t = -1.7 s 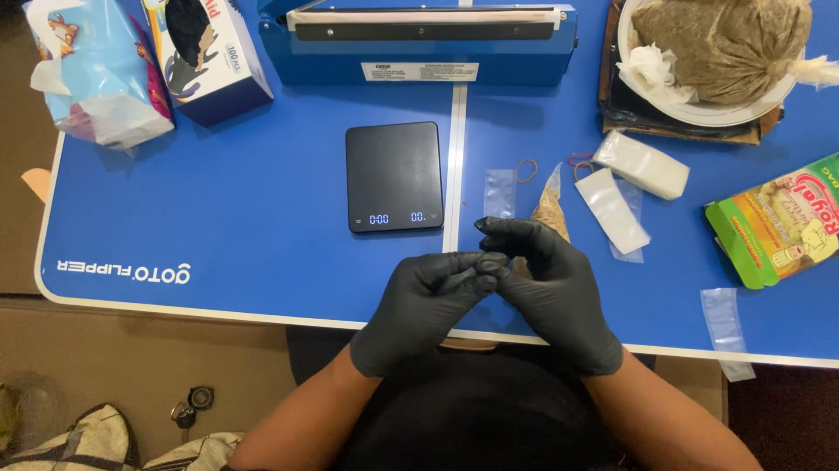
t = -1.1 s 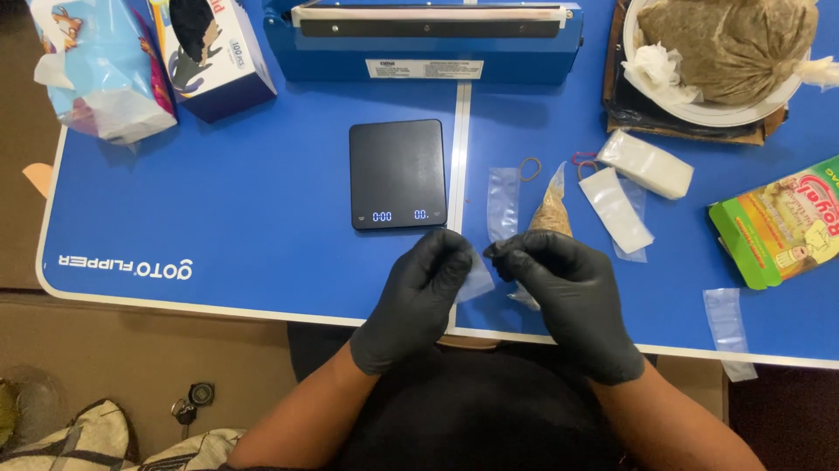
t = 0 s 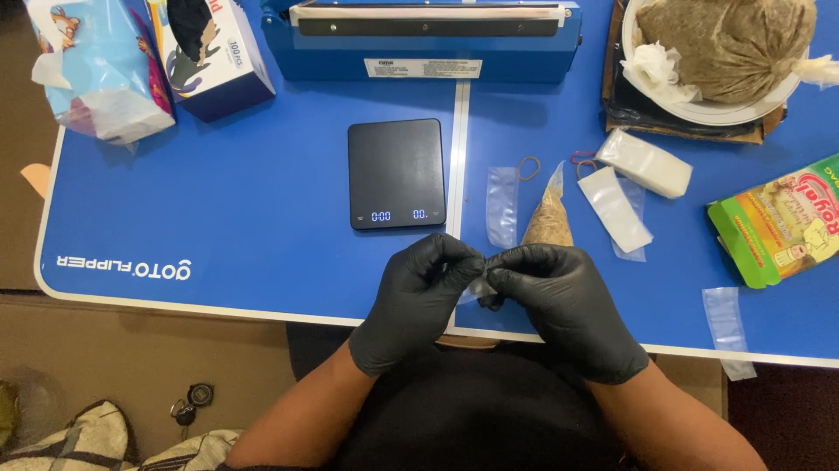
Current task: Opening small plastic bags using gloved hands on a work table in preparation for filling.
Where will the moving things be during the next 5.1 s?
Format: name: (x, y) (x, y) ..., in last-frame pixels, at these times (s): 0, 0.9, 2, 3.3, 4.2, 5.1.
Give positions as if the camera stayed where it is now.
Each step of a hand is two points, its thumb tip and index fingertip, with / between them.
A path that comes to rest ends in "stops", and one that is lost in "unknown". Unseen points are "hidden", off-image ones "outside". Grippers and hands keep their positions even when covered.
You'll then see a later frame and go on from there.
small clear plastic bag: (477, 284) (476, 243) (473, 246) (479, 262) (477, 287) (475, 297)
left hand: (482, 253)/(480, 264) (491, 265)/(493, 246) (494, 272)/(501, 243) (472, 258)/(483, 244) (491, 260)/(488, 246) (492, 265)/(483, 253)
right hand: (477, 276)/(475, 270) (499, 252)/(492, 253) (494, 257)/(495, 250) (500, 255)/(503, 249) (487, 258)/(489, 253) (489, 259)/(490, 260)

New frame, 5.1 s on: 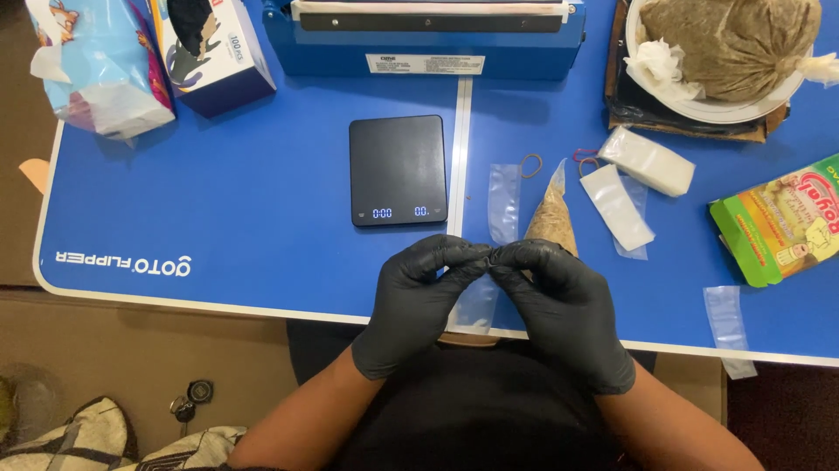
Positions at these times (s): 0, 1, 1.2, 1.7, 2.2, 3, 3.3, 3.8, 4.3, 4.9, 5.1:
small clear plastic bag: (478, 294) (484, 298) (486, 287) (455, 251) (355, 208) (332, 218) (332, 218) (332, 218) (332, 218) (332, 218) (343, 216)
white tissue sheet: (46, 63) (46, 63) (46, 63) (46, 63) (46, 63) (70, 72) (336, 160) (387, 189) (430, 230) (440, 240) (446, 240)
light blue soft tissue pack: (105, 60) (105, 60) (105, 60) (105, 60) (105, 60) (162, 75) (152, 110) stops
left hand: (495, 262)/(486, 250) (485, 252)/(493, 258) (504, 273)/(499, 267) (455, 242)/(459, 250) (352, 214)/(357, 218) (88, 69)/(72, 44) (388, 246)/(385, 204) (427, 259)/(403, 224) (416, 233)/(419, 225) (362, 217)/(336, 202) (347, 213)/(311, 206)
right hand: (492, 256)/(492, 258) (501, 246)/(501, 250) (512, 236)/(510, 244) (471, 253)/(479, 226) (389, 246)/(392, 241) (384, 164)/(348, 174) (403, 171)/(381, 186) (420, 191)/(426, 198) (430, 244)/(446, 238) (445, 236)/(458, 239) (460, 237)/(469, 235)

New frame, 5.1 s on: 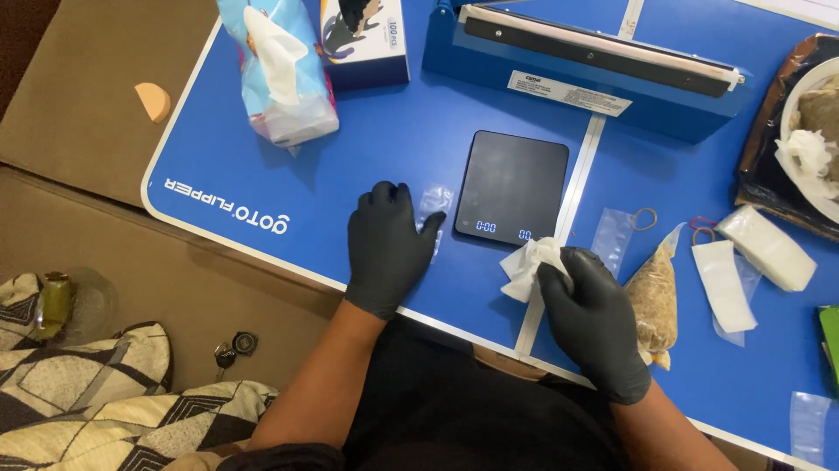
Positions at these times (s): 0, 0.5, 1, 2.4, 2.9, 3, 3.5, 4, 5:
small clear plastic bag: (434, 216) (429, 196) (518, 297) (544, 312) (544, 315) (538, 316) (529, 305) (527, 253) (511, 285)
white tissue sheet: (531, 267) (534, 256) (549, 247) (621, 267) (605, 292) (601, 294) (588, 300) (619, 273) (598, 286)
left hand: (440, 215)/(404, 197) (428, 209)/(418, 176) (530, 268)/(533, 270) (559, 297)/(556, 322) (566, 273)/(566, 274) (565, 269)/(565, 265) (551, 274)/(546, 270) (547, 248)/(528, 224) (511, 260)/(477, 268)
right hand: (545, 268)/(550, 267) (557, 251)/(567, 240) (535, 257)/(557, 219) (607, 261)/(609, 258) (554, 274)/(566, 276) (550, 278)/(566, 274) (567, 275)/(577, 269) (632, 255)/(628, 245) (592, 291)/(595, 276)

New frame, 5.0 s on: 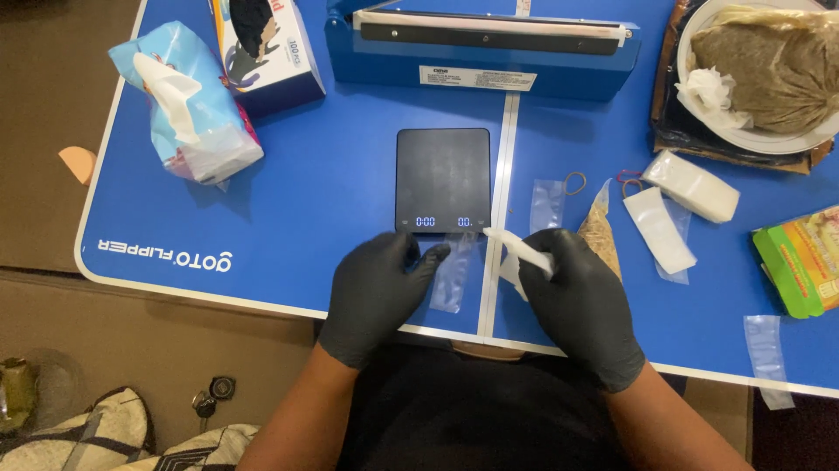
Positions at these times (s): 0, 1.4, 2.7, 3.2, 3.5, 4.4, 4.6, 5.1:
small clear plastic bag: (454, 273) (495, 304) (495, 305) (495, 303) (503, 289) (503, 294) stops
white tissue sheet: (519, 258) (510, 313) stops
left hand: (447, 250)/(420, 264) (507, 264)/(503, 261) (485, 280)/(490, 270) (483, 281)/(486, 264) (503, 295)/(491, 274) (497, 278)/(508, 242) (499, 278)/(510, 239) (500, 279)/(516, 242)
right hand: (530, 263)/(531, 248) (501, 269)/(510, 269) (516, 291)/(518, 278) (517, 298)/(518, 291) (521, 290)/(531, 281) (505, 272)/(500, 282) stops

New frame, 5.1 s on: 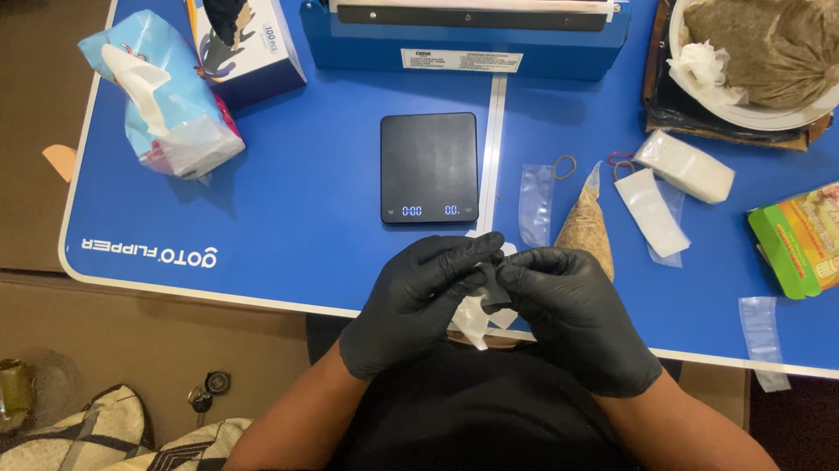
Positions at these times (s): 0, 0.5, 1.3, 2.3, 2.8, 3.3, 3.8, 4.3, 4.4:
small clear plastic bag: (492, 285) (493, 259) (490, 266) (481, 267) stops
left hand: (483, 270)/(498, 231) (501, 280)/(499, 249) (502, 287)/(502, 256) (498, 262)/(494, 265) (497, 265)/(495, 270) stops
right hand: (494, 262)/(489, 272) (510, 250)/(505, 251) (495, 257)/(504, 239) (477, 265)/(482, 254) (480, 267)/(480, 258) stops

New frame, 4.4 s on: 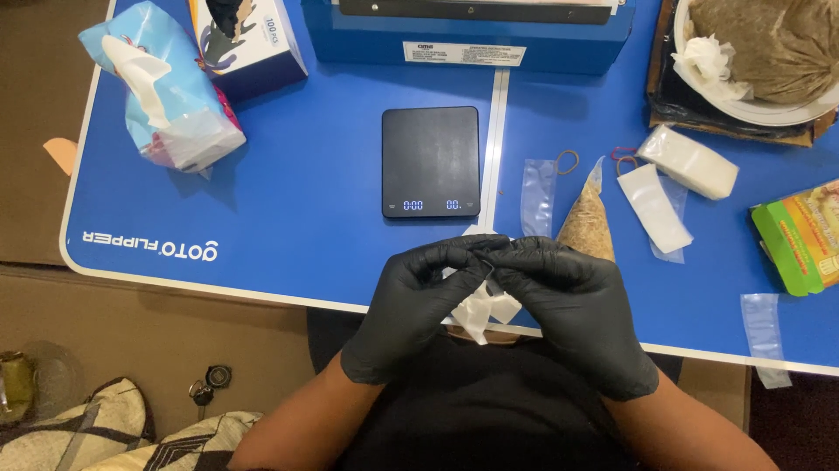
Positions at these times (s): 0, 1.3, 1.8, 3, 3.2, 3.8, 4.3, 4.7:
small clear plastic bag: (488, 266) (488, 268) (487, 267) (488, 271) (488, 272) (491, 273) (495, 276) (506, 268)
left hand: (497, 263)/(498, 266) (499, 260)/(499, 263) (504, 266)/(502, 269) (496, 268)/(500, 266) (490, 270)/(497, 266) (485, 264)/(495, 265) (489, 275)/(488, 271) (516, 288)/(517, 238)
right hand: (485, 261)/(483, 252) (493, 268)/(489, 263) (497, 268)/(491, 263) (498, 272)/(493, 267) (498, 270)/(493, 265) (491, 269)/(491, 253) (501, 277)/(496, 260) (507, 263)/(498, 253)

